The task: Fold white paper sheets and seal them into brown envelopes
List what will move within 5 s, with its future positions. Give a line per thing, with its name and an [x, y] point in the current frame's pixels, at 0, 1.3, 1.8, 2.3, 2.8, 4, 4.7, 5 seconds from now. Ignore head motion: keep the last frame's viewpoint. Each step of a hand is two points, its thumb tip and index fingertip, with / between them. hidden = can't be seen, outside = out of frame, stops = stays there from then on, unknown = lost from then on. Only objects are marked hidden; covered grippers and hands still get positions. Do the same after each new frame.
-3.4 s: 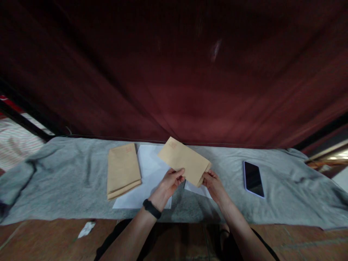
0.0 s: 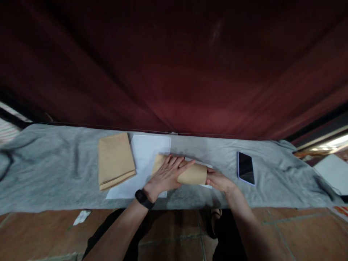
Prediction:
brown envelope: [181, 170] [167, 163] [167, 162] [169, 164] [176, 165] [179, 163] stops
folded white paper: [202, 174] [222, 160] [216, 164] [215, 166] [214, 166] [219, 159] hidden hidden
left hand: [180, 180]/[193, 161] [168, 175]/[174, 151] [169, 175]/[175, 150] [172, 177]/[178, 152] [178, 178]/[184, 153] [181, 176]/[187, 153] stops
right hand: [199, 174]/[195, 169] [223, 163]/[223, 163] [217, 164]/[215, 166] [216, 167]/[217, 171] [204, 166]/[204, 173] [200, 168]/[203, 157] [198, 167]/[198, 166] [198, 167]/[197, 166]

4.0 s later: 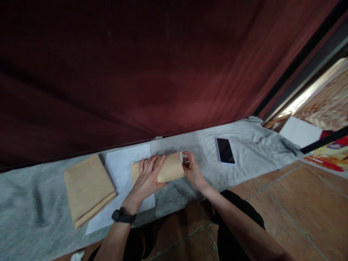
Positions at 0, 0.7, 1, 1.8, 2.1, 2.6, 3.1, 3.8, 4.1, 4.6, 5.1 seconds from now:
brown envelope: [159, 170] [161, 169] [161, 169] [171, 151] [168, 155] [170, 159] [171, 164] [171, 163] [171, 162] [172, 165] [172, 166]
left hand: [165, 181]/[164, 157] [166, 181]/[164, 157] [166, 182]/[164, 157] [170, 166]/[169, 167] [175, 165]/[174, 163] [172, 168]/[171, 164] unknown
right hand: [181, 167]/[183, 154] [178, 167]/[179, 166] [178, 166]/[178, 166] [187, 161]/[188, 158] [184, 165]/[185, 162] [184, 173]/[184, 171] [184, 174]/[180, 167] [183, 178]/[180, 171] [183, 179]/[180, 170] [181, 178]/[178, 168] [181, 177]/[177, 167]

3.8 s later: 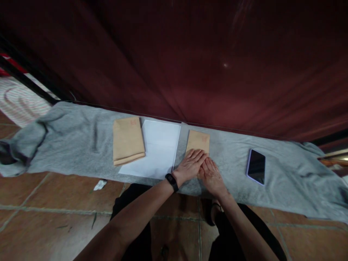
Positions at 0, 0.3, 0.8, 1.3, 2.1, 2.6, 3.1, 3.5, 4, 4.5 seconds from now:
left hand: [202, 165]/[207, 157] [202, 165]/[207, 156] [203, 154]/[207, 146] [205, 146]/[206, 137] [179, 166]/[179, 158] [180, 164]/[181, 164] [185, 165]/[189, 161] [197, 163]/[198, 152] [198, 179]/[201, 164] [194, 175]/[200, 164]
right hand: [202, 170]/[201, 161] [202, 170]/[201, 161] [201, 168]/[201, 159] [201, 167]/[201, 157] [201, 169]/[201, 158] [202, 169]/[201, 158] [202, 168]/[200, 158] [204, 161]/[200, 154] [193, 146]/[191, 139] [198, 155]/[196, 146]

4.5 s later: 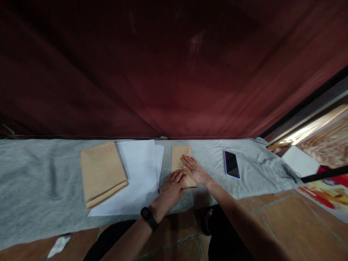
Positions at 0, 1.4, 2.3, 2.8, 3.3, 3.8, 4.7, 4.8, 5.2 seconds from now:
brown envelope: [183, 166] [184, 166] [184, 166] [184, 165] [198, 157] [185, 166] stops
left hand: [184, 190]/[188, 177] [172, 188]/[178, 173] [173, 186]/[175, 172] [175, 184]/[172, 166] [183, 171]/[180, 165] [185, 180]/[181, 170] [176, 181]/[176, 169] [174, 180]/[172, 168] [188, 178]/[188, 167]
right hand: [184, 168]/[180, 159] [190, 203]/[191, 184] [183, 201]/[185, 182] [182, 194]/[183, 180] [205, 171]/[200, 172] [194, 182]/[192, 184] [186, 195]/[183, 181] [185, 196]/[183, 182] [183, 199]/[183, 184]

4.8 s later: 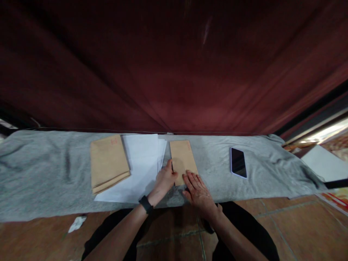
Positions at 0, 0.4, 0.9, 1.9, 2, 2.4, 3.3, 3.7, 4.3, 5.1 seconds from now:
brown envelope: [184, 162] [184, 162] [185, 162] [184, 163] [184, 162] [184, 163] [213, 159] stops
left hand: [174, 173]/[174, 162] [189, 173]/[190, 162] [189, 151]/[190, 143] [196, 186]/[200, 174] [196, 191]/[199, 178] [195, 201]/[198, 186] [194, 199]/[199, 187] [170, 179]/[173, 169] [158, 173]/[165, 165] [133, 164]/[133, 159]
right hand: [185, 191]/[184, 176] [183, 193]/[184, 179] [183, 193]/[184, 176] [202, 174]/[197, 174] [201, 173]/[197, 171] [198, 171]/[196, 171] [229, 171]/[228, 168] [207, 166]/[205, 164] [174, 166]/[170, 164] [154, 157]/[150, 158]

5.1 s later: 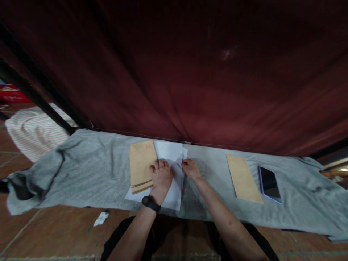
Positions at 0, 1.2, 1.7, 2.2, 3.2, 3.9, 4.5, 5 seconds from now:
white paper sheet: [170, 173] [169, 166] [203, 167] [209, 178] stops
left hand: [167, 169]/[166, 164] [180, 172]/[178, 157] [179, 173]/[181, 159] [193, 175]/[193, 166] [207, 180]/[204, 168] [203, 185]/[201, 171] [209, 197]/[202, 178] [208, 198]/[208, 183]
right hand: [183, 165]/[180, 165] [185, 162]/[182, 163] [222, 158]/[221, 160] unknown

